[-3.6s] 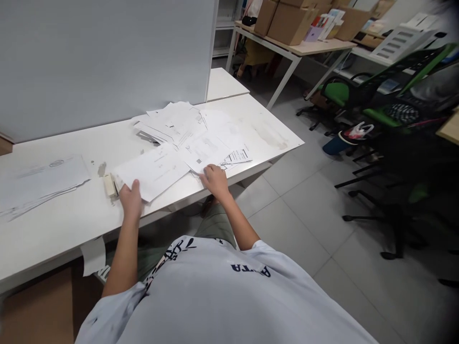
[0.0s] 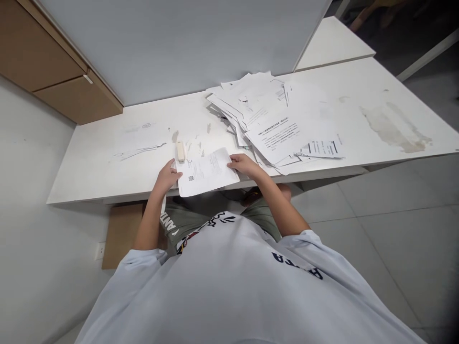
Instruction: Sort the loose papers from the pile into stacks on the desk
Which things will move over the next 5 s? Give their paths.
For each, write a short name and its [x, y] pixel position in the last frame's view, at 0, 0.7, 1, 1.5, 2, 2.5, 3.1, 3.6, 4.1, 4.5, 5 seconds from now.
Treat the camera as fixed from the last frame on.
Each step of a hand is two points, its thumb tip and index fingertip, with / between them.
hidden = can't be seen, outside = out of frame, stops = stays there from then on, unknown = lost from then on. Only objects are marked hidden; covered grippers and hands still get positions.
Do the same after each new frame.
white sheets with QR code: [207, 172] [205, 174] [203, 174] [217, 163] [176, 166] [136, 133] stops
sheets with bold heading and paragraph text: [279, 136] [279, 136] [279, 136] [279, 136] [279, 136] [279, 136] [279, 124] [222, 157] [214, 153] [211, 143] [205, 168]
left hand: [182, 173]/[174, 159] [191, 138]/[194, 136] [190, 142]/[194, 140] [176, 154]/[182, 151] [155, 169]/[154, 163] [122, 142]/[113, 138] [151, 177]/[142, 166] [217, 169]/[214, 160] [197, 157]/[191, 153] [191, 154]/[179, 143] [182, 178]/[168, 169]
right hand: [227, 166]/[230, 165] [226, 168]/[231, 168] [223, 168]/[223, 168] [245, 160]/[242, 154] [209, 164]/[208, 159] [301, 174]/[301, 171] [270, 148]/[268, 146] [214, 184]/[209, 178] [246, 141]/[243, 137] [241, 141]/[237, 142] [238, 159]/[237, 156]

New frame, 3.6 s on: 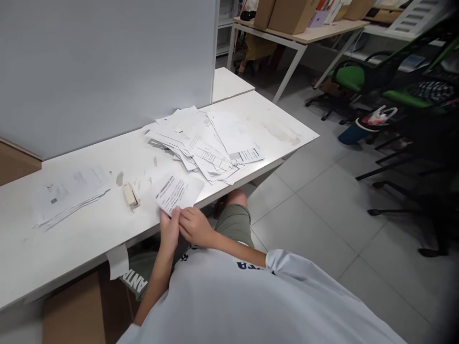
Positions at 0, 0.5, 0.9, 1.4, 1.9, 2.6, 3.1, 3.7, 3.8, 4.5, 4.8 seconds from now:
sheets with bold heading and paragraph text: [176, 193] [168, 191] [160, 184] [162, 211] [171, 209] [174, 206] [172, 208] [186, 197] [184, 203] [79, 193] [81, 192]
left hand: [175, 207]/[170, 198] [151, 201]/[145, 198] [142, 203]/[125, 195] [138, 231]/[120, 227] [142, 232]/[129, 218] [144, 199]/[136, 188] [144, 200]/[134, 189] [163, 215]/[149, 197] [160, 218]/[149, 199] [62, 214]/[61, 218] [64, 207]/[50, 212]
right hand: [177, 223]/[170, 218] [192, 174]/[190, 170] [187, 175]/[185, 176] [189, 192]/[189, 188] [185, 193]/[186, 182] [186, 192]/[186, 181] [188, 193]/[188, 181] [195, 190]/[197, 172] [191, 198]/[191, 179] [230, 185]/[231, 176] [244, 174]/[244, 166]

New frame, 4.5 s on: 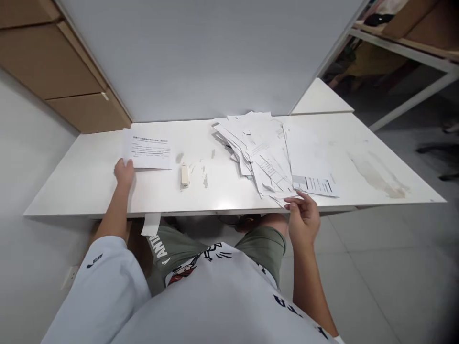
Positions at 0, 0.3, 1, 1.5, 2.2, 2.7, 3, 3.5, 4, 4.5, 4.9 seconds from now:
blank white sheets: hidden [308, 149] [308, 149] [317, 168] [320, 162] [317, 163] [320, 159] [242, 205] [228, 211] [219, 204] [220, 203]
left hand: [134, 162]/[132, 164] [137, 157]/[127, 157] [152, 152]/[136, 143] [137, 158]/[129, 151] [137, 159]/[129, 153] [134, 161]/[131, 158] [134, 164]/[134, 161] [206, 209]/[220, 207] [204, 225]/[202, 222] [195, 218]/[200, 220] [206, 221]/[202, 218]
right hand: [292, 202]/[297, 192] [311, 196]/[313, 188] [304, 172]/[311, 168] [306, 184]/[335, 183] [302, 172]/[325, 171] [297, 175]/[314, 171] [314, 173]/[315, 172] [266, 222]/[245, 213] [271, 220]/[268, 219] [253, 215]/[251, 217] [251, 217]/[250, 212]

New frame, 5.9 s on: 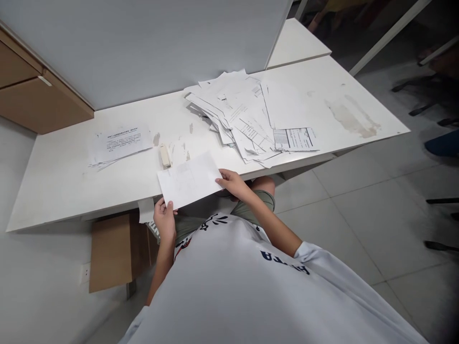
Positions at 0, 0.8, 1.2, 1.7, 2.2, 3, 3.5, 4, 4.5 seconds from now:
blank white sheets: [190, 180] [198, 170] [201, 172] [198, 171] [214, 193] [115, 144] [119, 140] stops
left hand: [172, 200]/[167, 197] [166, 132]/[164, 132] [167, 136]/[164, 131] [159, 131]/[153, 122] [184, 195]/[179, 190] [83, 142]/[83, 145] [164, 159]/[165, 154] [167, 166]/[170, 157] [167, 164]/[168, 156]
right hand: [216, 180]/[215, 180] [220, 171]/[219, 170] [222, 171]/[216, 167] [222, 171]/[217, 166] [242, 193]/[235, 188] [177, 168]/[167, 166] [179, 168]/[170, 167] [179, 166]/[168, 165] [256, 157]/[246, 146]

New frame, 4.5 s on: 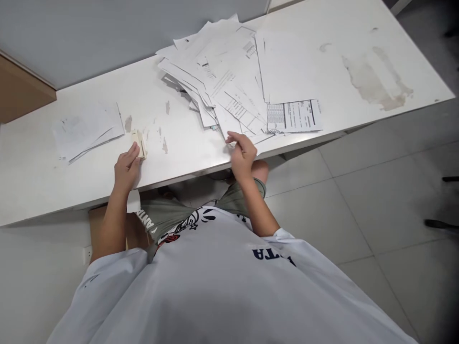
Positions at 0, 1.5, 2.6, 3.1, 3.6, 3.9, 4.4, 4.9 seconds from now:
printed form sheets with table: [294, 116] [294, 116] [284, 107] [185, 153] [194, 152] [171, 140] [171, 154] [167, 165]
small cream stapler: [139, 143] [130, 146] stops
left hand: [139, 158]/[140, 148] [170, 157]/[178, 147] [191, 144]/[190, 134] [176, 153]/[184, 144] [187, 167]/[184, 157] [148, 163]/[133, 148] [150, 162]/[136, 153] [139, 176]/[137, 173]
right hand: [238, 146]/[225, 134] [276, 91]/[270, 88] [285, 123]/[279, 119] [209, 172]/[198, 173] [215, 159]/[214, 152] [208, 142]/[212, 142] [202, 149]/[204, 148] [198, 162]/[199, 160]

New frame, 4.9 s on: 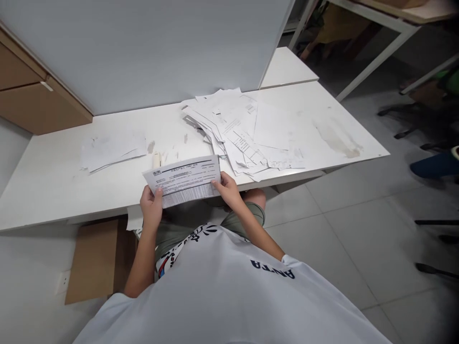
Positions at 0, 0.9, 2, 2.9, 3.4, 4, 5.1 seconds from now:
printed form sheets with table: [184, 181] [178, 192] [187, 182] [189, 182] [199, 178] [179, 177] [124, 148]
small cream stapler: [156, 161] [156, 161] [156, 161] [157, 161] [157, 161] hidden [163, 169]
left hand: [160, 187]/[158, 185] [154, 190]/[148, 182] [149, 172]/[148, 164] [162, 152]/[167, 152] [151, 153]/[155, 148] [156, 181]/[156, 172] [106, 155]/[87, 151]
right hand: [212, 180]/[212, 179] [202, 187]/[204, 172] [209, 177]/[209, 165] [210, 178]/[210, 165] [228, 179]/[231, 162] [207, 176]/[210, 161] [160, 180]/[166, 164]

